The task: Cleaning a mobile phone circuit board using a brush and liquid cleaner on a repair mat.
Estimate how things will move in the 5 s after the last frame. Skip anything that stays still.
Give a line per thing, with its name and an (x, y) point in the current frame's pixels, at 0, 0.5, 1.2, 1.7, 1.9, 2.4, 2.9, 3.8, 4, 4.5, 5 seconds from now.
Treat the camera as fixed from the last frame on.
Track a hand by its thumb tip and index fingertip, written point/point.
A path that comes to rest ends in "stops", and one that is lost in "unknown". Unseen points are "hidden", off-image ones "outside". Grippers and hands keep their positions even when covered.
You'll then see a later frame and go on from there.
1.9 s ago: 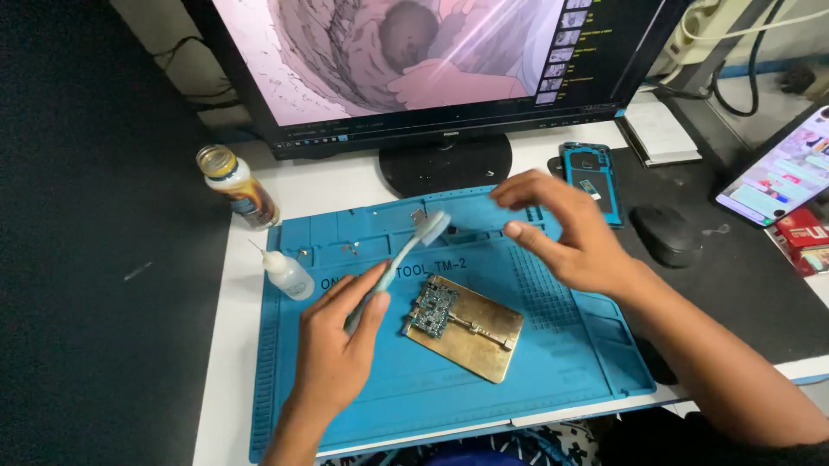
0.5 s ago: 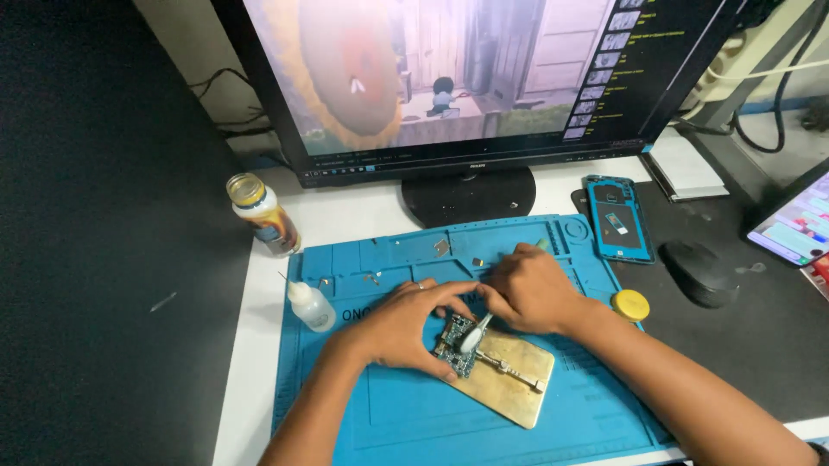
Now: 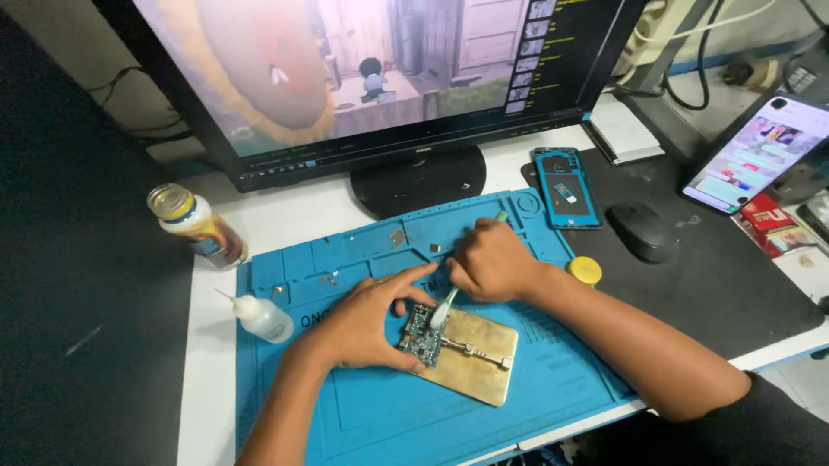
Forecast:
light green toothbrush with white head: (465, 274) (470, 271) (472, 268) (463, 287) (458, 289) (470, 270) (454, 296) (456, 288) (463, 278) (451, 293) (459, 270)
left hand: (418, 371)/(436, 267) (418, 370)/(436, 266) (421, 371)/(435, 267) (424, 374)/(435, 271) (423, 373)/(434, 269) (422, 374)/(433, 265) (424, 373)/(431, 265) (419, 376)/(429, 266) (424, 376)/(434, 264) (433, 302)/(431, 260) (419, 276)/(430, 267)
right hand: (444, 264)/(477, 273) (449, 258)/(485, 269) (453, 258)/(481, 263) (442, 276)/(471, 280) (434, 280)/(466, 284) (450, 260)/(480, 267) (431, 287)/(463, 291) (433, 281)/(464, 287) (443, 269)/(473, 276) (428, 283)/(462, 289) (440, 259)/(469, 268)

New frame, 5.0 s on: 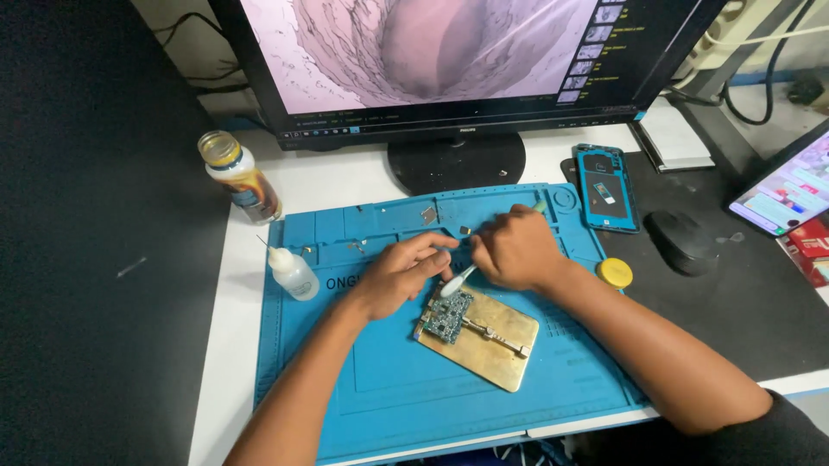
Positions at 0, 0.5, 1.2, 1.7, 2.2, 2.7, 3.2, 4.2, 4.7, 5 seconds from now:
light green toothbrush with white head: (487, 254) (486, 258) (493, 252) (483, 269) (475, 276) (482, 264) (491, 251) (472, 283) (479, 268) (476, 277)
left hand: (449, 252)/(459, 247) (458, 258)/(460, 243) (458, 266)/(461, 246) stops
right hand: (470, 240)/(497, 254) (467, 246)/(495, 259) (473, 237)/(502, 254) (463, 259)/(491, 269) (453, 265)/(484, 279) (461, 253)/(492, 265) (471, 238)/(501, 252) (450, 272)/(481, 284) (456, 258)/(486, 269) (454, 267)/(483, 279)

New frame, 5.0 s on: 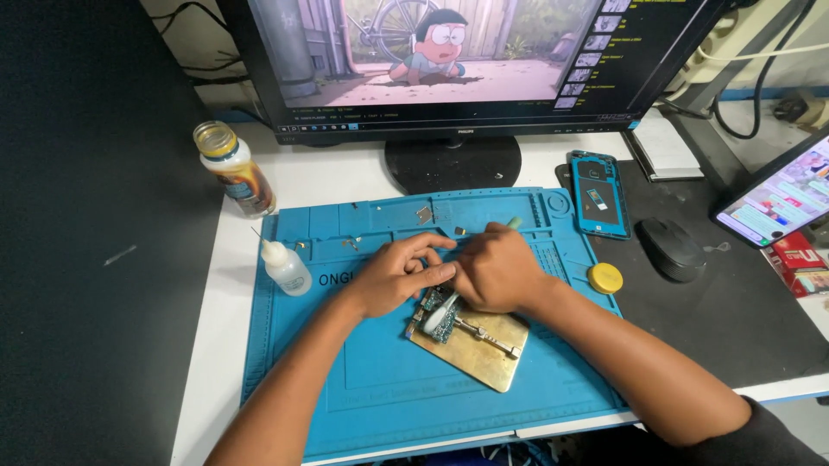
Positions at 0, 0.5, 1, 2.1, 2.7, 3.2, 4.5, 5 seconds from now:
light green toothbrush with white head: (470, 278) (469, 277) (473, 270) (475, 272) (476, 265) (487, 257) (481, 266) (473, 273)
left hand: (455, 268)/(459, 247) (457, 269)/(459, 249) (457, 271)/(458, 250) (457, 272)/(459, 251) (456, 270)/(459, 250) (459, 274)/(460, 253) (445, 255)/(461, 247) (438, 257)/(455, 249)
right hand: (448, 267)/(476, 280) (446, 266)/(476, 281) (451, 259)/(482, 272) (451, 263)/(486, 278) (457, 253)/(488, 266) (467, 243)/(495, 261) (461, 255)/(490, 268) (452, 261)/(480, 277)

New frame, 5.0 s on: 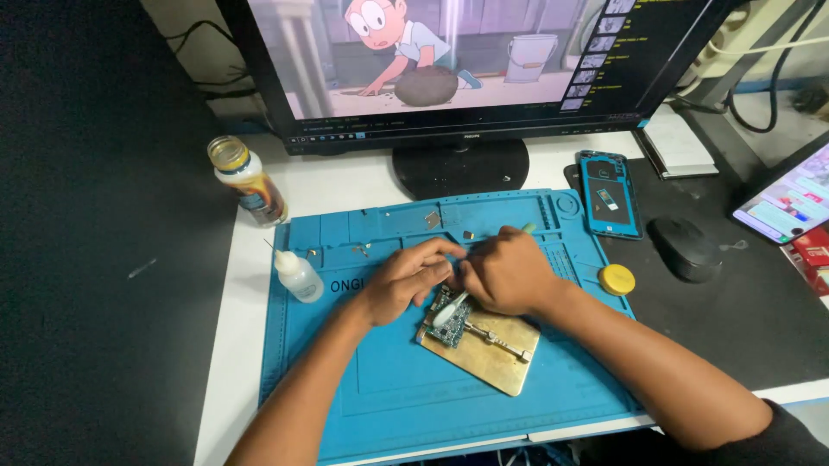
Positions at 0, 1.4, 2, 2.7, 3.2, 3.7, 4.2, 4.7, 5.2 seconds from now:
light green toothbrush with white head: (481, 278) (478, 285) (493, 262) (485, 275) (485, 275) (487, 272) (479, 281) (488, 265) (494, 258)
right hand: (459, 267)/(488, 281) (457, 274)/(487, 287) (474, 249)/(503, 265) (462, 260)/(494, 279) (462, 257)/(498, 278) (468, 259)/(500, 275) (458, 270)/(489, 285) (469, 251)/(500, 268) (478, 244)/(509, 262)

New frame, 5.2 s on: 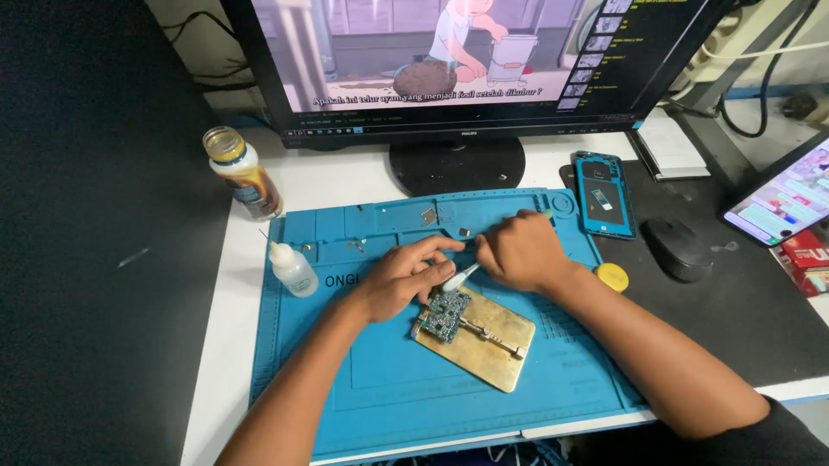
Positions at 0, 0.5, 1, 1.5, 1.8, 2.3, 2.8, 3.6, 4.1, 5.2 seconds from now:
light green toothbrush with white head: (491, 255) (487, 262) (484, 266) (479, 275) (491, 258) (480, 274) (476, 281) (484, 273) (473, 281) (493, 256)
right hand: (475, 240)/(506, 259) (468, 251)/(499, 266) (462, 255)/(496, 271) (456, 265)/(488, 279) (471, 244)/(502, 260) (457, 262)/(491, 276) (452, 270)/(486, 283) (461, 265)/(494, 276) (450, 272)/(480, 283) (472, 244)/(501, 260)

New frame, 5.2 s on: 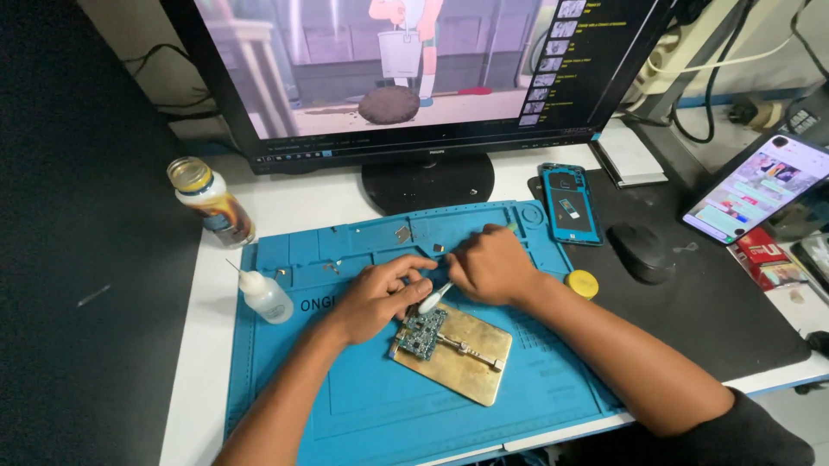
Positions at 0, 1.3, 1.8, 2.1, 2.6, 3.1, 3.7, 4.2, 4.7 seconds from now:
light green toothbrush with white head: (466, 271) (464, 273) (457, 286) (465, 272) (459, 280) (462, 277) (453, 294) (458, 277) (465, 269)
left hand: (433, 282)/(437, 269) (431, 280)/(438, 269) (434, 282)/(438, 269) (433, 283)/(439, 269) (422, 269)/(431, 262) stops
right hand: (445, 260)/(475, 275) (442, 265)/(473, 278) (434, 276)/(467, 288) (442, 262)/(475, 274) (438, 272)/(470, 283) (440, 265)/(473, 278) (431, 285)/(462, 294) (436, 267)/(466, 280) (445, 259)/(478, 273)

